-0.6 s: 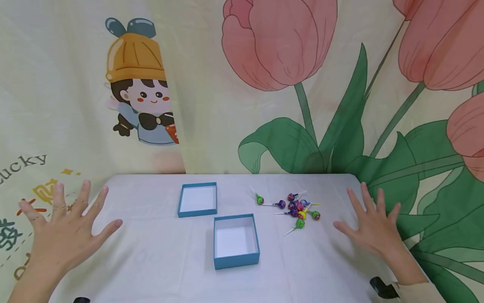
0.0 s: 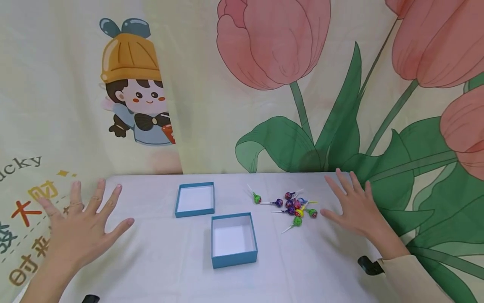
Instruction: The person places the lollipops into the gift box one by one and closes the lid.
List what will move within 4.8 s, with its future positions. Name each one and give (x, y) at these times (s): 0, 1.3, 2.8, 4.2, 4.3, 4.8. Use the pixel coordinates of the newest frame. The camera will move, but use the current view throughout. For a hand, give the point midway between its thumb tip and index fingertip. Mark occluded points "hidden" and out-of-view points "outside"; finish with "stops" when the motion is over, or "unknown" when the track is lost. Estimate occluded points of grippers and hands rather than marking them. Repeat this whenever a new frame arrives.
left hand: (119, 202) (177, 215) (204, 230) stops
right hand: (310, 192) (261, 185) (244, 195) (242, 198) stops

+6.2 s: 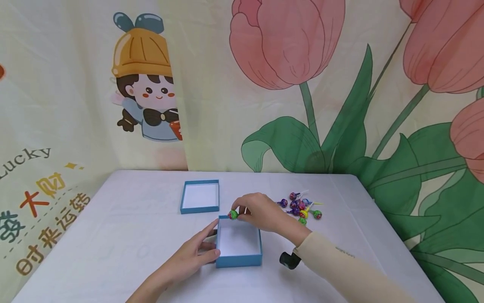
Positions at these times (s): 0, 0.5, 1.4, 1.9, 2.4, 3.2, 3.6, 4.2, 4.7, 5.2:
green lollipop: (234, 215) (229, 225) (225, 231) stops
right hand: (223, 214) (218, 223) (214, 228) (216, 227) (233, 212) (264, 201) (263, 204) (264, 205) (268, 202) (272, 201)

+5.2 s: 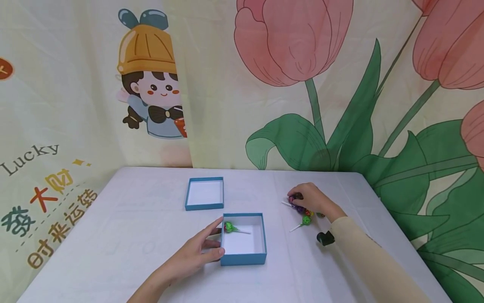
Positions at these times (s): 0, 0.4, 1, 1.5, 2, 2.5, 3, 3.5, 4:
purple lollipop: (291, 199) (285, 195) (264, 197) (244, 212) (232, 224) (229, 230) (228, 231) stops
right hand: (276, 198) (270, 195) (250, 198) (230, 212) (220, 222) (215, 229) stops

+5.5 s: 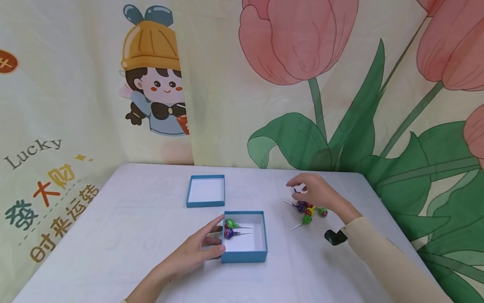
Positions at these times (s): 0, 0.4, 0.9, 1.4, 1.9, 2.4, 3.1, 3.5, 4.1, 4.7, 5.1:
purple lollipop: (297, 194) (297, 194) (297, 194) (297, 193) (296, 195) (295, 193) (288, 190) (282, 192) (263, 200) (243, 213) (233, 224)
right hand: (275, 191) (280, 190) (279, 192) (283, 192) (282, 192) (281, 192) (274, 190) (267, 191) (250, 200) (230, 212) (221, 222)

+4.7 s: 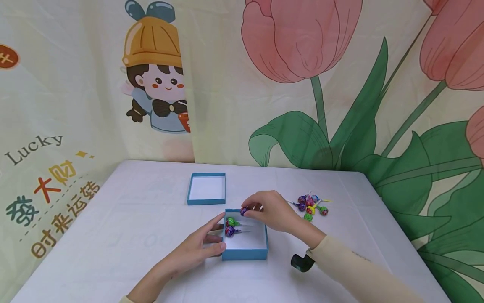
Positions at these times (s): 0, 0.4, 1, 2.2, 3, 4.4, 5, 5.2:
purple lollipop: (244, 211) (234, 222) (230, 232) (228, 240) stops
right hand: (231, 210) (222, 220) (217, 230) (215, 238) (217, 235) (286, 189) (289, 193) (289, 194)

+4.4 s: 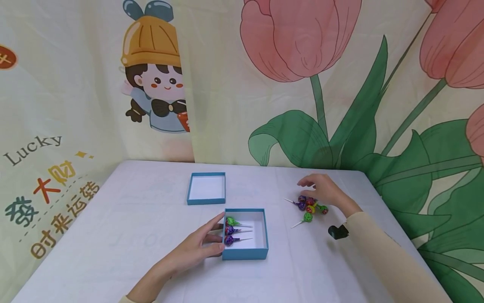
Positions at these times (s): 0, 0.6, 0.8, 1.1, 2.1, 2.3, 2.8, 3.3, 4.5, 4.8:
purple lollipop: (302, 199) (302, 199) (302, 198) (301, 198) (297, 195) (292, 194) (271, 198) (249, 209) (231, 239) (229, 242)
right hand: (286, 188) (289, 192) (289, 194) (287, 195) (283, 194) (278, 193) (258, 198) (237, 209) (219, 238) (217, 240)

